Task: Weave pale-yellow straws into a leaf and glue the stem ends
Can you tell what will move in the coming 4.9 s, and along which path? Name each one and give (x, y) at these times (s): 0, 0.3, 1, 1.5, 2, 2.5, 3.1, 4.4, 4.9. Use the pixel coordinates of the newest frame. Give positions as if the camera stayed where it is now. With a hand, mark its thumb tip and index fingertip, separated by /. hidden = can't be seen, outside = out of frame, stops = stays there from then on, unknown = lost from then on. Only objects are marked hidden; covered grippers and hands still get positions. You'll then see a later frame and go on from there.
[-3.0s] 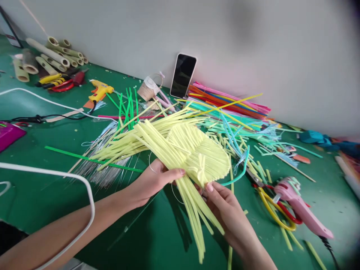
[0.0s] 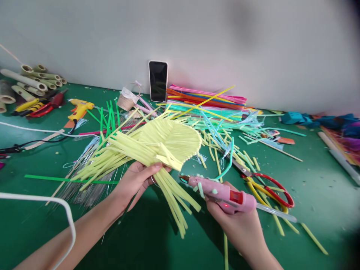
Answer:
pink hot glue gun: (224, 195) (225, 195) (224, 195) (223, 196) (229, 191) (222, 191) (221, 191) (232, 202) (233, 201)
right hand: (208, 196)/(207, 194) (209, 197)/(205, 190) (209, 198)/(206, 194) (209, 199)/(216, 206) (209, 195)/(215, 203) (201, 194)/(216, 216) (201, 194)/(216, 216) (210, 200)/(218, 206) (212, 200)/(220, 207)

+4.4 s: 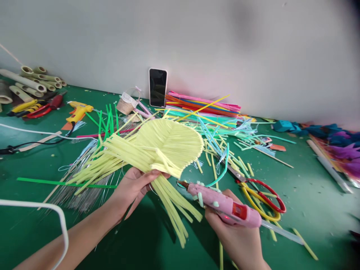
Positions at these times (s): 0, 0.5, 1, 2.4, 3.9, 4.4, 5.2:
pink hot glue gun: (225, 206) (226, 206) (225, 207) hidden (295, 202) stops

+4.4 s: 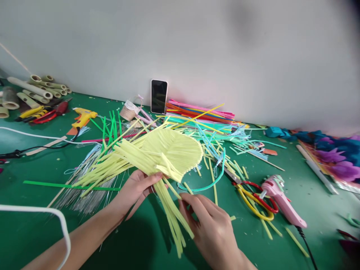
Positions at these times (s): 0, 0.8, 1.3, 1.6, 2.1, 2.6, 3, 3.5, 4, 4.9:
pale-yellow woven leaf with loose straw ends: (166, 157) (166, 157) (169, 159) (170, 161) (170, 162) (170, 162) (167, 161) (166, 163) (170, 164) (171, 165)
left hand: (165, 174)/(167, 171) (163, 175)/(164, 173) (165, 178)/(165, 177) (167, 179)/(167, 178) (166, 179)/(167, 180) (167, 178)/(168, 174) (168, 177)/(168, 174) (169, 178)/(170, 176) (171, 180)/(173, 177) (173, 183)/(176, 177)
right hand: (184, 202)/(178, 198) (181, 208)/(176, 203) (181, 198)/(178, 202) (181, 196)/(181, 204) (177, 211)/(174, 207) (186, 200)/(180, 215) (186, 194)/(185, 202) (176, 196)/(172, 200) (198, 196)/(195, 201) (186, 191)/(186, 204)

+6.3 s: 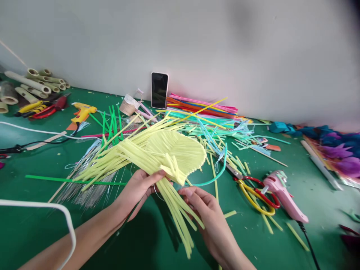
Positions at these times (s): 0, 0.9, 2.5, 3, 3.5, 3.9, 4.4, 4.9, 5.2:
pale-yellow woven leaf with loose straw ends: (168, 159) (169, 157) (163, 153) (167, 153) (169, 154) stops
pink hot glue gun: (282, 194) (282, 194) hidden (255, 181) stops
left hand: (167, 171)/(170, 174) (170, 172)/(170, 172) (162, 167)/(162, 165) (164, 172)/(161, 168) (167, 175)/(164, 173) (167, 175)/(164, 171) (168, 175)/(165, 172) (168, 176)/(166, 170) (167, 176)/(166, 175)
right hand: (185, 187)/(180, 196) (181, 197)/(177, 201) unknown

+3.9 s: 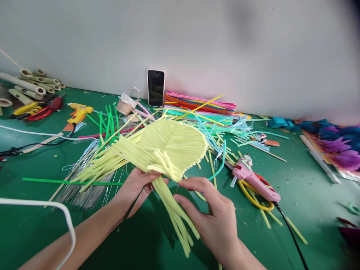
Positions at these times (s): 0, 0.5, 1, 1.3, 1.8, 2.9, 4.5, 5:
pale-yellow woven leaf with loose straw ends: (165, 153) (165, 153) (166, 153) (166, 153) (166, 153) (167, 153) (159, 149) (162, 150)
pink hot glue gun: (253, 178) (253, 178) (253, 178) (253, 178) (253, 178) (253, 178) (230, 194) (220, 194)
left hand: (165, 174)/(162, 169) (165, 174)/(162, 171) (166, 175)/(164, 168) (165, 174)/(164, 173) (165, 173)/(164, 168) (167, 176)/(166, 168) (159, 163)/(159, 160) (162, 165)/(162, 162)
right hand: (180, 194)/(180, 186) (180, 193)/(180, 187) (179, 193)/(180, 189) (180, 193)/(180, 188) (180, 194)/(180, 188) (180, 184)/(179, 191) (206, 197)/(206, 198) (199, 198)/(192, 187)

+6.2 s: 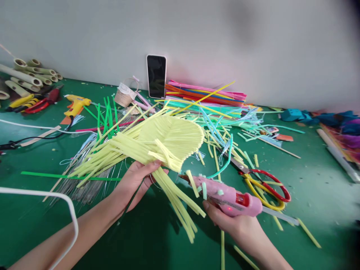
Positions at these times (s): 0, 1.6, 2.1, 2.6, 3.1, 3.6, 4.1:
pink hot glue gun: hidden (230, 197) (229, 197) (276, 164) (291, 182) stops
left hand: (163, 161)/(163, 157) (164, 162)/(164, 158) (162, 161)/(163, 156) (160, 159)/(160, 157) (161, 161)/(163, 159) (163, 162)/(163, 164) (165, 163)/(165, 166)

